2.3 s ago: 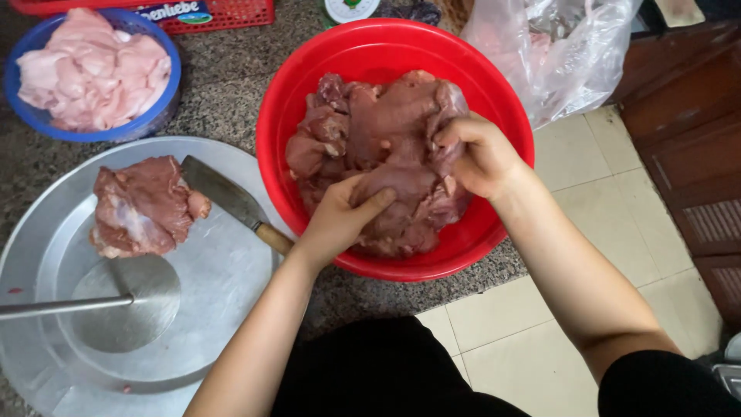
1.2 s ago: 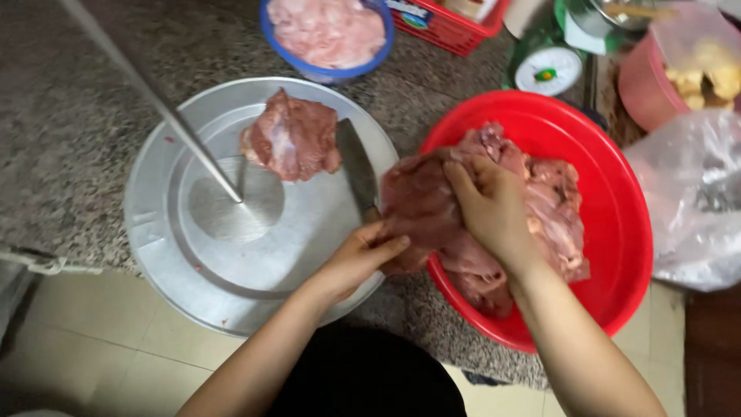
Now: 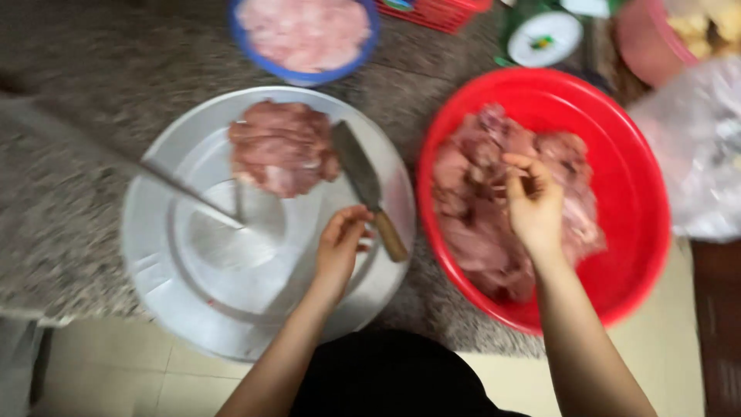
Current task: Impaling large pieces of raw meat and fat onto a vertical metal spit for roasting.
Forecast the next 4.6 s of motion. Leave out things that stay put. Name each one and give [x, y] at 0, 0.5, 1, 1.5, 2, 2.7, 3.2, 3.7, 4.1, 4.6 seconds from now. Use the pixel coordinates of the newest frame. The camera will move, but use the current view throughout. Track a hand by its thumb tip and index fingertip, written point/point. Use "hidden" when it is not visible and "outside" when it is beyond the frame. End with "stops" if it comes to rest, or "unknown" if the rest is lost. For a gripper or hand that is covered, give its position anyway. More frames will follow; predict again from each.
raw meat slab with silvery membrane: hidden [563, 188] [563, 188] [563, 188] [601, 195] [663, 270] [647, 254] [608, 180] [584, 168] [647, 205]
left hand: [358, 223]/[364, 212] [505, 203]/[513, 177] [513, 208]/[516, 187] [508, 206]/[510, 186] [507, 204]/[512, 187] [598, 257]/[628, 202] [590, 242]/[604, 220] [645, 156]/[636, 151] [647, 156]/[644, 150] [535, 227]/[543, 221]
right hand: [506, 171]/[501, 161] [625, 218]/[626, 207] [564, 158]/[573, 135] [592, 153]/[590, 145] [623, 173]/[614, 171] [702, 239]/[676, 228] [736, 253]/[706, 238] [677, 204]/[662, 182] [626, 187]/[613, 179] [582, 239]/[574, 236]

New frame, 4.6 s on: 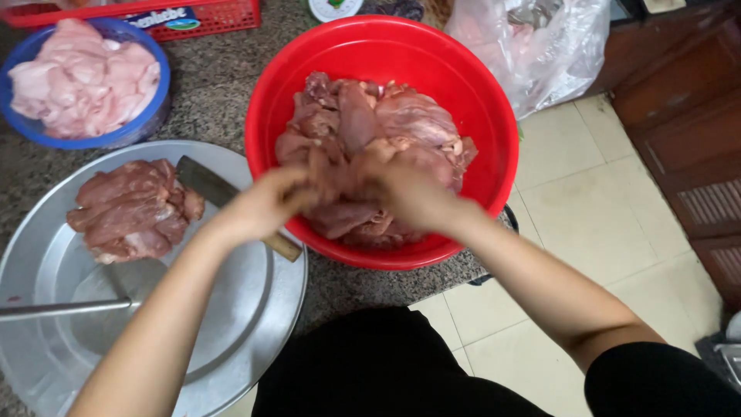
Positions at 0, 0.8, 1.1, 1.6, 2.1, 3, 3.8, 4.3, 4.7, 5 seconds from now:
raw meat slab with silvery membrane: [415, 123] [397, 117] [398, 120] [412, 146] [416, 193] [431, 201] stops
thin pinkish raw meat slice: hidden hidden hidden hidden [420, 122] [409, 117] [447, 110] [381, 195] [364, 189] [380, 163]
left hand: [315, 196]/[324, 186] [293, 171]/[300, 160] [301, 173]/[307, 161] [309, 178]/[314, 164] [307, 177]/[314, 162] [300, 168]/[304, 160] [361, 172]/[357, 147] [369, 185]/[378, 167] [318, 180]/[332, 176] [318, 187]/[337, 187]
right hand: [375, 184]/[372, 183] [419, 151]/[391, 108] [419, 126]/[406, 110] [437, 157]/[421, 136] [423, 237]/[425, 194] [420, 143]/[430, 125] [463, 85]/[447, 84] [408, 171]/[384, 161] [403, 159]/[375, 154] [375, 130]/[362, 133]

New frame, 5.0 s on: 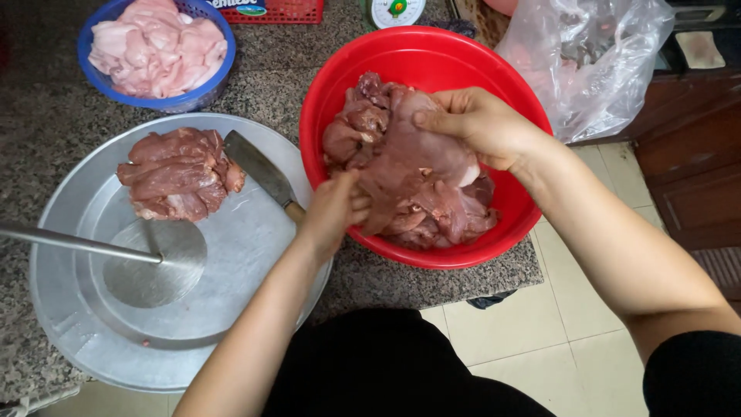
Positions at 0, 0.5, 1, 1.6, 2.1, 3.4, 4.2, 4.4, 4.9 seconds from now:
thin pinkish raw meat slice: [415, 160] [383, 124] [208, 101] [174, 181] stops
dark raw meat slab with white streaks: hidden hidden hidden hidden hidden [459, 125] [379, 188] [341, 186] [83, 293]
left hand: [354, 171]/[370, 176] [340, 142]/[321, 91] [116, 86]/[117, 77] [80, 156]/[38, 120] [304, 181]/[311, 165] [348, 160]/[352, 151] [365, 168]/[367, 175] [309, 167]/[320, 184] outside/[9, 275]
right hand: [422, 119]/[408, 122] [369, 113]/[348, 102] [206, 87]/[195, 76] [150, 124]/[149, 99] [435, 117]/[428, 113] [454, 118]/[445, 118] [401, 191]/[395, 176] [378, 159]/[377, 167] [102, 208]/[94, 213]

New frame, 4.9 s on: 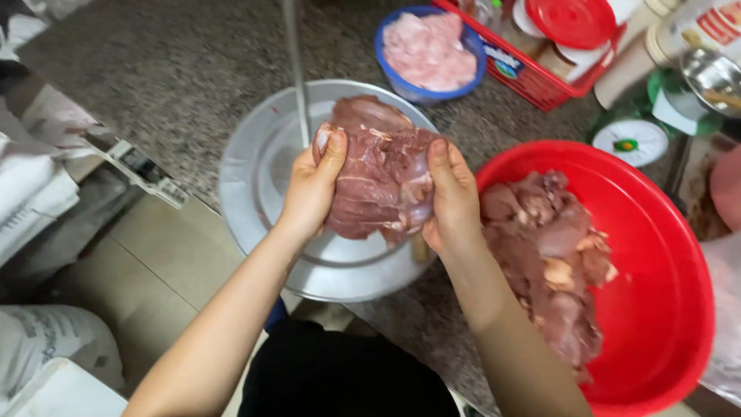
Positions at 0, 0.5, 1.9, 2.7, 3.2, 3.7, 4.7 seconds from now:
dark raw meat slab with white streaks: [377, 180] [376, 52] [319, 118] [326, 162] [327, 171] [334, 180] [334, 173]
left hand: [339, 136]/[358, 137] outside [282, 65]/[292, 61] [295, 149]/[281, 126] [297, 170]/[301, 162] [305, 175]/[307, 156] [306, 181]/[315, 162]
right hand: [441, 144]/[424, 142] outside [327, 68]/[323, 72] [319, 143]/[325, 115] [324, 157]/[325, 149] [312, 145]/[316, 144] [327, 168]/[327, 154]

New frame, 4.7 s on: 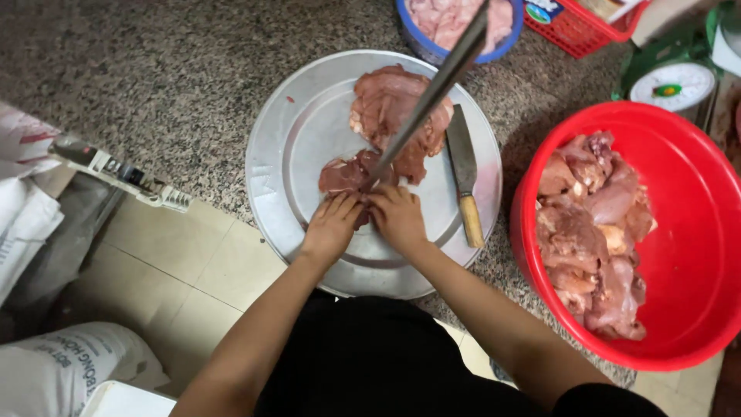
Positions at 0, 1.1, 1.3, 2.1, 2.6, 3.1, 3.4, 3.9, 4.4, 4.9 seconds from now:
dark raw meat slab with white streaks: [359, 182] [344, 179] stops
thick dark raw meat slab with pale patch: hidden [670, 301] [670, 301] [708, 293] outside [656, 244] [571, 183] [526, 49] [398, 107] [397, 170]
left hand: [352, 225]/[360, 202] [637, 270]/[655, 269] [698, 251]/[715, 249] [669, 234]/[682, 226] [734, 275]/outside [596, 227]/[598, 196] [520, 160]/[527, 130] outside [355, 90]/[369, 88] [387, 187]/[378, 178]
right hand: [376, 209]/[374, 192] [737, 364]/outside outside [719, 276]/[714, 277] outside outside/[733, 191] outside/[675, 98] outside [440, 59]/[422, 61] [386, 141]/[389, 136]

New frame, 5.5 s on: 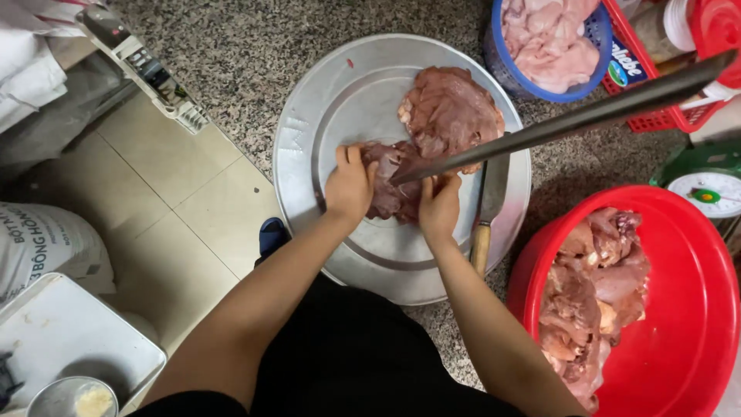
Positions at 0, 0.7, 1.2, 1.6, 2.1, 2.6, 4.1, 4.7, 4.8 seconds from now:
left hand: [376, 168]/[361, 152] [367, 177]/[359, 158] [384, 173]/[370, 164] [387, 196]/[377, 185] [356, 196]/[346, 181] [370, 176]/[355, 177] [394, 195]/[400, 173] [493, 47]/[498, 51] [509, 39]/[511, 44]
right hand: [425, 178]/[442, 175] [426, 190]/[435, 190] [410, 182]/[421, 169] [414, 149]/[414, 144] [407, 170]/[413, 164] [405, 177]/[417, 174] [423, 203]/[424, 192] [508, 245]/[509, 236] [509, 277]/[510, 269]

